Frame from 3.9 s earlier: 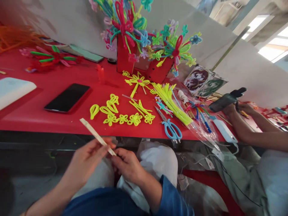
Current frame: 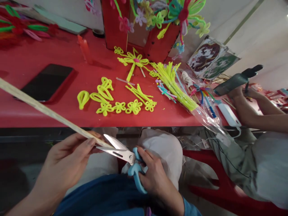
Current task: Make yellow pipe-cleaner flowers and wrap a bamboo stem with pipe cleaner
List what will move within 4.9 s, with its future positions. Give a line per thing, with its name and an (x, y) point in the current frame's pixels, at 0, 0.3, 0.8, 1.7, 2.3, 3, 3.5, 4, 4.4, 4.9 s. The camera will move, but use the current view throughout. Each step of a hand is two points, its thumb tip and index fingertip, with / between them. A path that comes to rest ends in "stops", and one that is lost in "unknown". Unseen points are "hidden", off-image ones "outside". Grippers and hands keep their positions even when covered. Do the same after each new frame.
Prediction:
flat bamboo stick: (56, 116) (55, 120) (61, 113) (77, 118) (72, 119) (96, 126) (100, 131) (107, 140) (111, 144) (100, 139)
blue-handled scissors: (132, 158) (133, 158) (132, 159) (134, 158) (134, 160) (133, 156) (133, 156) (133, 151) (134, 154) (138, 159)
left hand: (97, 139)/(97, 137) (93, 139)/(94, 135) (97, 140)/(98, 136) (104, 139)/(104, 136) (102, 138)/(101, 135) (110, 144)/(114, 143) (113, 145)/(116, 145) (129, 157)/(133, 157) (115, 147)/(117, 148) (105, 141)/(104, 141)
right hand: (131, 171)/(133, 149) (135, 168)/(136, 147) (137, 170)/(135, 150) (139, 169)/(137, 150) (134, 177)/(135, 151) (131, 168)/(136, 148) (133, 168)/(135, 149) (132, 165)/(131, 147) (132, 168)/(131, 151) (139, 176)/(139, 152)

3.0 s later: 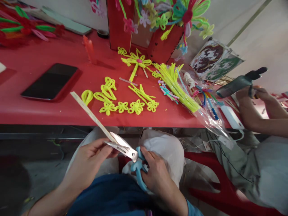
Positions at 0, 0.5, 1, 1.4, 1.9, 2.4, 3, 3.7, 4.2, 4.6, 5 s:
flat bamboo stick: (99, 124) (103, 129) (109, 139) (113, 143) (103, 138) (102, 138) (108, 142) (115, 148) (105, 147) (120, 155) (112, 146)
blue-handled scissors: (135, 155) (135, 155) (135, 150) (136, 154) (140, 158) (136, 159) (136, 157) (153, 130) (130, 127) (147, 122) (149, 130)
left hand: (113, 143)/(116, 142) (116, 144)/(119, 144) (131, 157)/(134, 157) (118, 147)/(119, 147) (107, 140)/(106, 140) (109, 146)/(111, 144) (112, 145)/(113, 146) (119, 152)/(123, 151) (111, 151)/(114, 150) (116, 162)/(121, 160) (100, 150)/(105, 141)
right hand: (132, 168)/(138, 147) (134, 168)/(136, 149) (133, 164)/(133, 147) (133, 167)/(133, 151) (140, 176)/(140, 152) (137, 170)/(139, 151) (138, 170)/(138, 152) (141, 142)/(146, 128) (131, 140)/(132, 126) (131, 138)/(139, 123) (137, 140)/(145, 127)

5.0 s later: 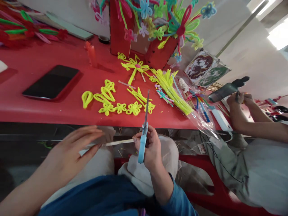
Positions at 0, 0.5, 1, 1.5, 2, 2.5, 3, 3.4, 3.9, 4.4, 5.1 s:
flat bamboo stick: (110, 144) (73, 139) (40, 129) (37, 126) (46, 120) (59, 125) (68, 129) (69, 132) (86, 136) (101, 145) (106, 146)
blue-handled scissors: (145, 130) (141, 134) (131, 158) (130, 161) (131, 160) (134, 159) (129, 159) (129, 160) (134, 156) (129, 158) (125, 154)
left hand: (98, 148)/(103, 140) (113, 144)/(114, 144) (98, 146)/(97, 142) (95, 151)/(96, 145) (97, 152)/(100, 149) (104, 151)/(105, 151) (112, 161)/(114, 162) (117, 160)/(119, 159) (117, 160)/(123, 158) (101, 139)/(103, 136) (111, 149)/(113, 150)
right hand: (134, 139)/(142, 127) (127, 145)/(136, 133) (133, 172)/(132, 151) (136, 168)/(133, 151) (138, 167)/(134, 152) (130, 176)/(135, 151) (132, 169)/(131, 152) (136, 167)/(132, 152) (129, 173)/(132, 151) (126, 172)/(124, 155) (128, 165)/(130, 148)

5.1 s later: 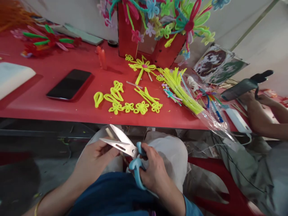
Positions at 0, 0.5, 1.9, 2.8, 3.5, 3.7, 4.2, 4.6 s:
flat bamboo stick: (116, 143) (115, 146) (114, 150) (117, 146) (118, 148) (120, 147) stops
blue-handled scissors: (134, 152) (134, 153) (146, 150) (139, 155) (140, 155) (144, 154) (141, 153) (141, 153)
left hand: (121, 146)/(122, 146) (123, 150)/(125, 149) (113, 141)/(119, 141) (118, 146)/(117, 161) (117, 148)/(115, 161) (119, 146)/(119, 157) (115, 148)/(117, 157) (116, 147)/(120, 153)
right hand: (136, 162)/(138, 146) (137, 162)/(137, 147) (141, 167)/(143, 146) (141, 167)/(141, 149) (146, 162)/(143, 149) (144, 166)/(144, 149) (147, 160)/(145, 145) (146, 161)/(145, 145)

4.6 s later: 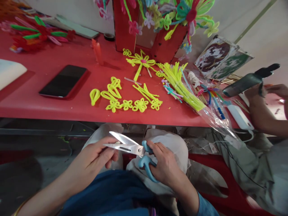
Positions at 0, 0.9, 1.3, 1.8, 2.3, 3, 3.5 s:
flat bamboo stick: (117, 144) (117, 146) (116, 150) (115, 155) (114, 161) (136, 140) (133, 135)
blue-handled scissors: (140, 151) (140, 153) (150, 148) (175, 129) (176, 109) stops
left hand: (114, 146)/(117, 152) (116, 147)/(116, 159) (114, 148)/(111, 163) unknown
right hand: (146, 159)/(144, 143) (147, 161)/(142, 146) (157, 158)/(153, 143) (177, 137)/(176, 126) (129, 152)/(123, 145) (174, 134)/(172, 138) (175, 137)/(170, 142)

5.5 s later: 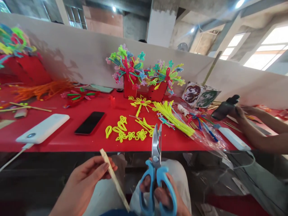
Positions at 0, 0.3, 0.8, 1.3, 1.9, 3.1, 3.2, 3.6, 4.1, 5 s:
flat bamboo stick: (115, 179) (113, 178) (103, 167) (102, 173) (101, 181) (110, 174) (110, 175) (110, 176) (117, 180) (105, 187)
blue-handled scissors: (156, 161) (148, 163) (127, 184) (128, 190) (130, 193) (132, 185) (132, 185) (132, 186) (138, 181) (129, 198)
left hand: (111, 162)/(111, 162) (110, 163)/(109, 162) (115, 172)/(105, 175) unknown
right hand: (151, 192)/(141, 183) (149, 215)/(137, 168) (131, 207)/(130, 170) (134, 208)/(128, 183) (142, 209)/(130, 181) (143, 200)/(137, 172) (144, 201)/(136, 172) (145, 201)/(136, 173) (142, 200)/(138, 174) outside/(131, 184)

